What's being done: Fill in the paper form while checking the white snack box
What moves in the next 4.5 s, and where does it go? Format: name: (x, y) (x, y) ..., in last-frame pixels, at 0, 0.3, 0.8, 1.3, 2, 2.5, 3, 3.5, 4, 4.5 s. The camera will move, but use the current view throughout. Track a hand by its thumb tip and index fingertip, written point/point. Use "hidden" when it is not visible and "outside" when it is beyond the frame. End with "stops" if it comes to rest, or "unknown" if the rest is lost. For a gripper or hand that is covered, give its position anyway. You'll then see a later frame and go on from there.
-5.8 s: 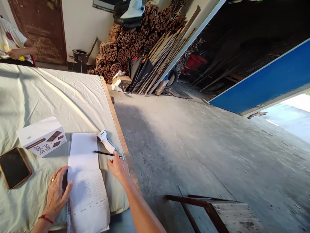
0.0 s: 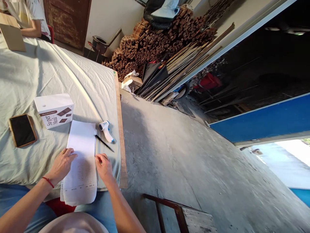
white paper form pad: (80, 162) (81, 159) (79, 159) (79, 161) (79, 160) (79, 161) (80, 164) (80, 161) (84, 150) (79, 168)
left hand: (67, 158)/(77, 157) (68, 156)/(76, 157) (67, 153)/(74, 155) (60, 157)/(72, 151) (63, 151)/(69, 153) (61, 155)/(70, 153) (64, 157)/(70, 154) (64, 152)/(70, 152) stops
right hand: (96, 158)/(93, 157) (95, 175)/(92, 171) (90, 177)/(91, 173) (91, 173)/(91, 175) (90, 173)/(93, 178) (90, 179)/(92, 176) (91, 170)/(90, 172) (88, 171)/(89, 170) (96, 160)/(97, 161) unknown

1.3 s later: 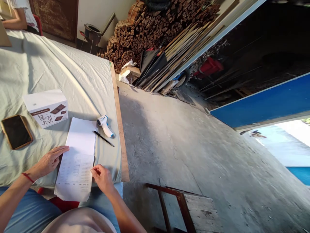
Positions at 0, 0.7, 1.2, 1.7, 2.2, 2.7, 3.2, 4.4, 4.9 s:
white paper form pad: (77, 159) (77, 158) (78, 159) (79, 162) (78, 159) (82, 148) (78, 166) (78, 160) (76, 156)
left hand: (58, 157)/(70, 150) (61, 150)/(68, 152) (59, 155)/(69, 152) (62, 157)/(69, 153) (62, 151)/(68, 151) (63, 152)/(68, 154) (63, 152)/(67, 154) (74, 170)/(80, 160) (81, 171)/(84, 161)
right hand: (91, 170)/(91, 172) (90, 171)/(93, 175) (90, 176)/(92, 173) (90, 168)/(90, 170) (88, 169)/(88, 168) (95, 157)/(96, 158) unknown

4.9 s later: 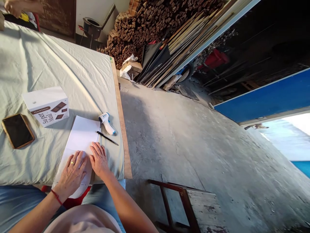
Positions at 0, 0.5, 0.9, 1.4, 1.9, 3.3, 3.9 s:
left hand: (83, 169)/(86, 159) (83, 171)/(83, 156) (68, 155)/(72, 151) (68, 153)/(69, 152) (68, 150)/(68, 152) (70, 169)/(68, 149) (72, 170)/(67, 149)
right hand: (91, 155)/(88, 147) (84, 157)/(80, 148) (83, 157)/(80, 150) (83, 157)/(80, 153) (83, 155)/(80, 153) (63, 167)/(67, 151) (89, 166)/(95, 152)

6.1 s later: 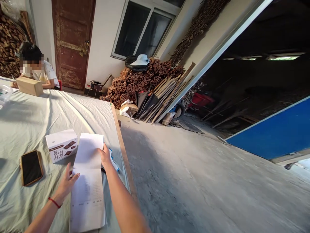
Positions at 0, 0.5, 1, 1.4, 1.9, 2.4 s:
white paper form pad: (88, 178) (86, 175) (84, 175) (83, 177) (84, 184) (84, 183)
white snack box: (62, 145) (62, 145) (64, 137) (65, 131) (84, 141) (84, 141)
white and blue infrared thermometer: (114, 162) (118, 164) (106, 155) (108, 159) stops
left hand: (79, 173)/(71, 164) (78, 182)/(75, 169) unknown
right hand: (97, 150)/(96, 144) (103, 151)/(104, 144) (106, 161)/(106, 153) (80, 179)/(80, 166) (94, 175)/(94, 168) (95, 163)/(97, 169)

